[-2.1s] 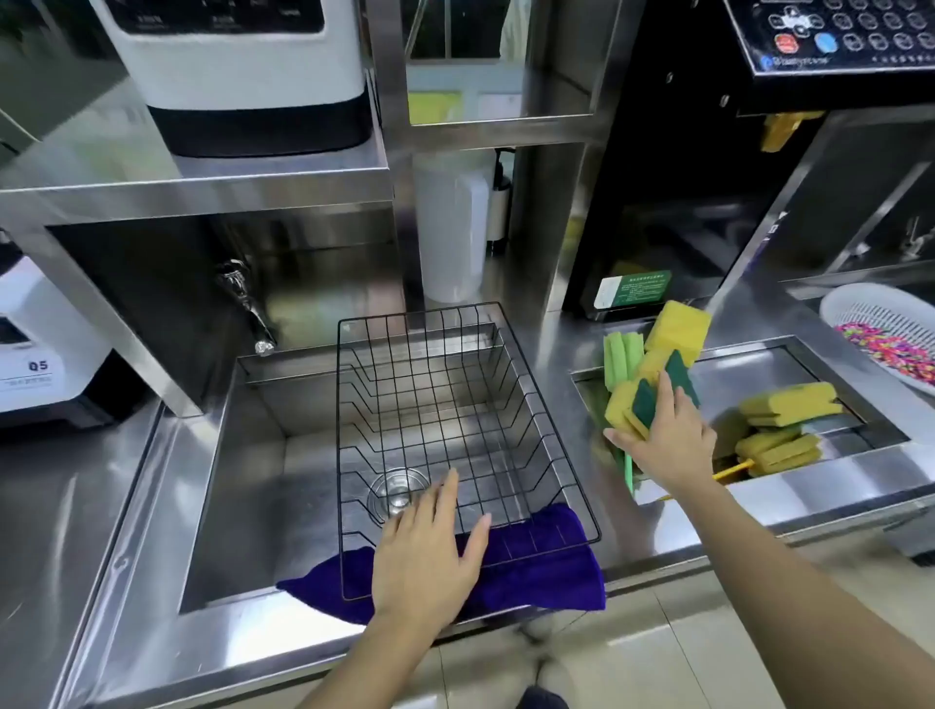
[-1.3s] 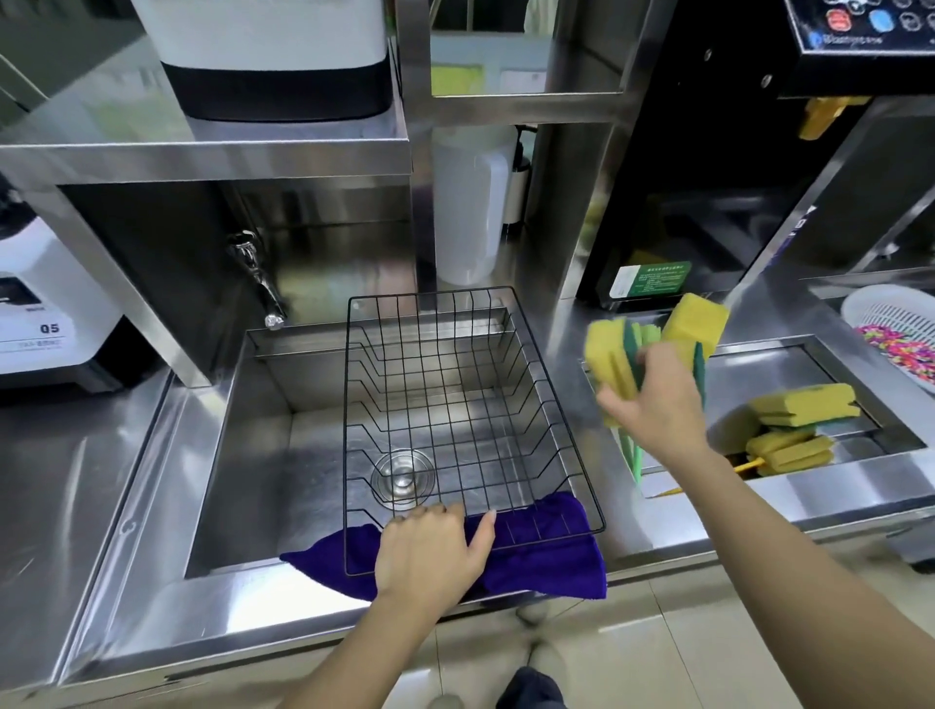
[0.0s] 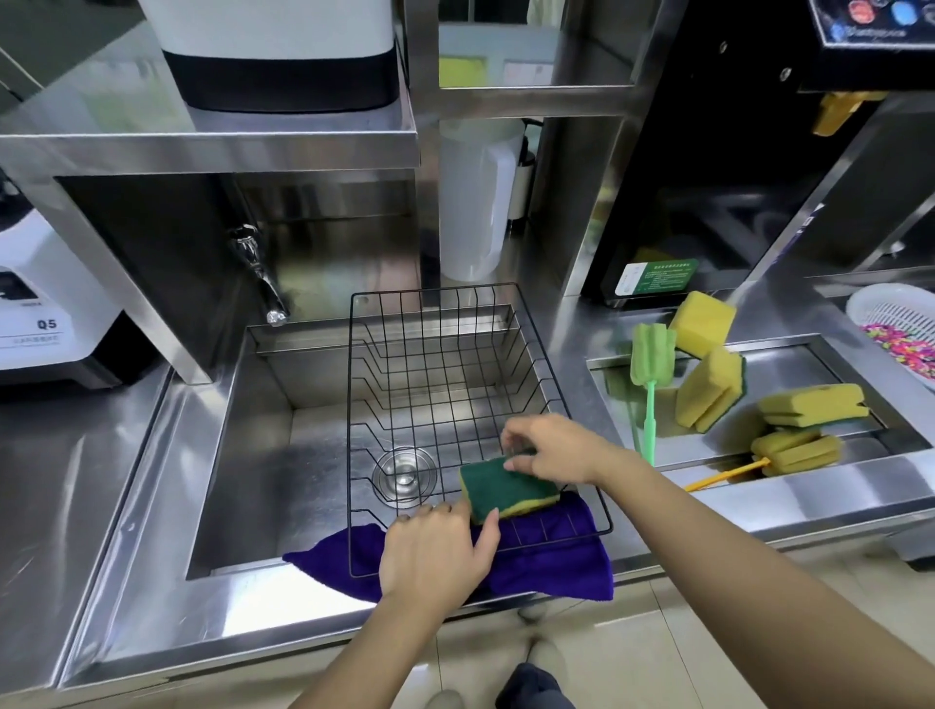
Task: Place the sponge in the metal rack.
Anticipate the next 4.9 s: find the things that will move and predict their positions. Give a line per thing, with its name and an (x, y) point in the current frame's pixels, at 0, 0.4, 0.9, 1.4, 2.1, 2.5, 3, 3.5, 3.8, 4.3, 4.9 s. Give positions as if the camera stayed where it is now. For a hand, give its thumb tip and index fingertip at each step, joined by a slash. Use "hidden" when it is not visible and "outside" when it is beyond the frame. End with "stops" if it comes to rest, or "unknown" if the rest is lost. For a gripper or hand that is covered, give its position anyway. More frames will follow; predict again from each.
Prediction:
yellow and green sponge: (710, 389) (713, 379) (715, 372) (516, 359) (471, 440) (479, 438) (485, 428) (492, 431) stops
yellow and green sponge: (812, 405) (812, 405) (812, 405) (812, 405) (812, 405) (812, 405) (812, 405) (812, 405) (812, 405) (809, 402) (580, 320)
left hand: (498, 508)/(463, 509) (497, 506)/(465, 510) (497, 515)/(465, 533) (495, 506)/(463, 514) (491, 513)/(458, 544) (489, 514)/(456, 543) (487, 515)/(456, 532) (513, 512)/(474, 531) (576, 509)/(534, 511) (581, 510)/(540, 517) (546, 498)/(517, 513)
right hand: (503, 463)/(502, 450) (674, 356)/(748, 321) (693, 366)/(734, 373) (503, 386)/(520, 360) (496, 453)/(473, 433) (514, 450)/(494, 435) (455, 488)/(453, 451) (479, 419)/(481, 371) (651, 367)/(671, 335) (784, 423)/(836, 399) (573, 346)/(586, 278)

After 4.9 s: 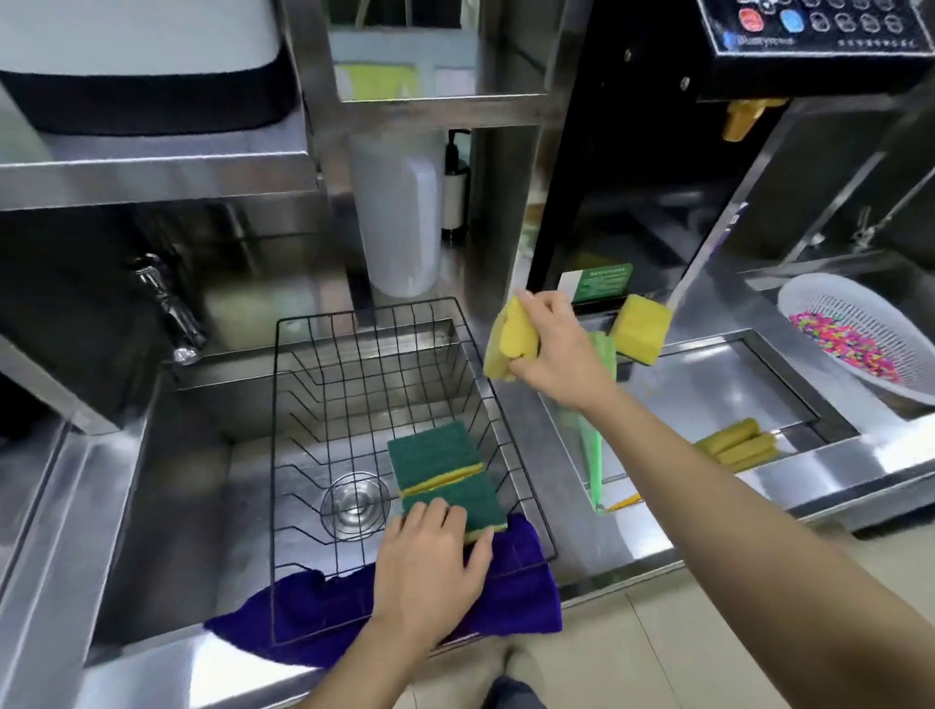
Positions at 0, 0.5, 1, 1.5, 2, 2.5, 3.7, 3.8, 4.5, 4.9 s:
yellow and green sponge: (511, 338) (387, 387) (398, 412) stops
yellow and green sponge: (640, 327) (640, 327) (640, 327) (640, 327) (640, 327) (644, 316) (423, 335) (406, 341) (407, 355) (405, 357)
left hand: (486, 530)/(459, 547) (449, 533)/(426, 549) (449, 533)/(427, 555) (446, 531)/(426, 548) (551, 529)/(509, 534) (543, 533)/(501, 537) (462, 513)/(440, 530) stops
right hand: (507, 365)/(515, 293) (402, 410)/(374, 377) (389, 433)/(366, 396) (390, 439)/(378, 395) (581, 313)/(595, 292) (611, 317)/(645, 339) (460, 356)/(436, 310) (453, 357)/(422, 317) (426, 353)/(422, 324) (443, 355)/(428, 332)

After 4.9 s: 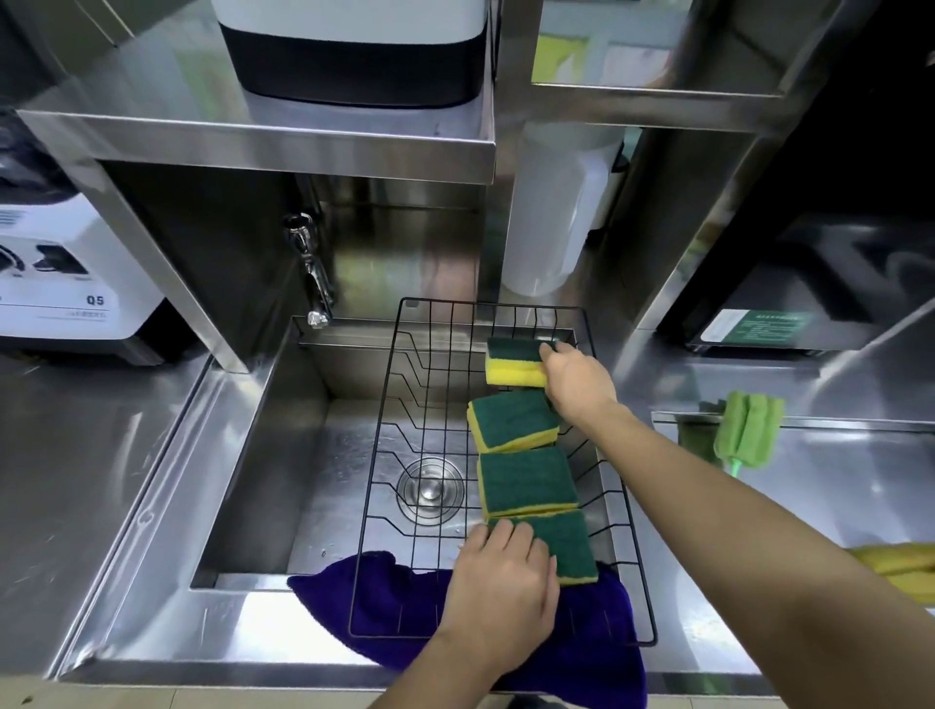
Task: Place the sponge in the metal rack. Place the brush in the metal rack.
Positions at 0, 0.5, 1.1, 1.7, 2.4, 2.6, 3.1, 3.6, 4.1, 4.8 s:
yellow and green sponge: (519, 363) (502, 365) (489, 368) (489, 374) (506, 371) stops
green sponge brush: (735, 466) (735, 466) (735, 466) (735, 466) (735, 466) (735, 466) (735, 466) (735, 466) (778, 456) (475, 402)
left hand: (551, 558)/(532, 569) (554, 559)/(534, 574) (551, 561)/(535, 576) (552, 563)/(535, 579) (554, 568)/(537, 578) (548, 563)/(533, 576) (548, 563)/(532, 577) (646, 644)/(596, 622) (630, 640)/(584, 611) (547, 629)/(492, 608)
right hand: (560, 370)/(548, 341) (557, 386)/(533, 350) (493, 418)/(503, 350) (518, 383)/(509, 359) (459, 429)/(466, 389) (467, 419)/(475, 387) (455, 426)/(466, 384) (711, 441)/(743, 434) (749, 477)/(759, 505) (466, 434)/(473, 443)

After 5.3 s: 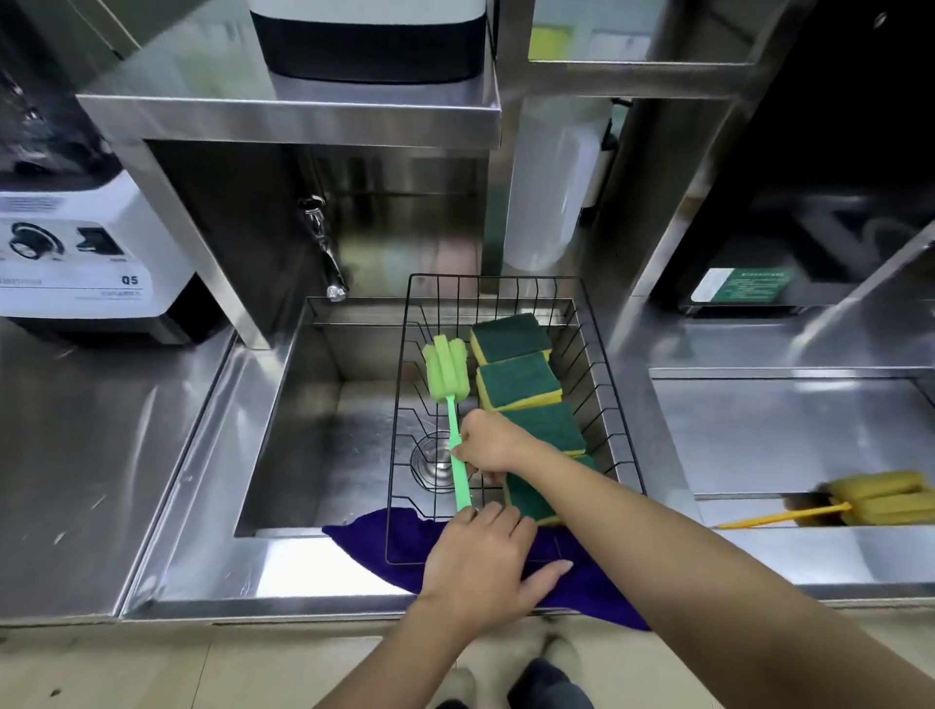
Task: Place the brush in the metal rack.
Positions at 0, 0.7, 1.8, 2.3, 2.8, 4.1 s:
yellow and green sponge: (510, 339) (510, 337) (520, 339) (526, 334) (537, 336) (537, 336)
left hand: (562, 551)/(517, 541) (566, 539)/(519, 528) (564, 538)/(520, 535) (560, 535)/(518, 534) (557, 532)/(517, 535) (652, 555)/(605, 510)
right hand: (463, 444)/(471, 457) (462, 396)/(470, 357) (489, 353)/(532, 333) (467, 378)/(496, 341) (494, 376)/(522, 342) (796, 493)/(783, 482)

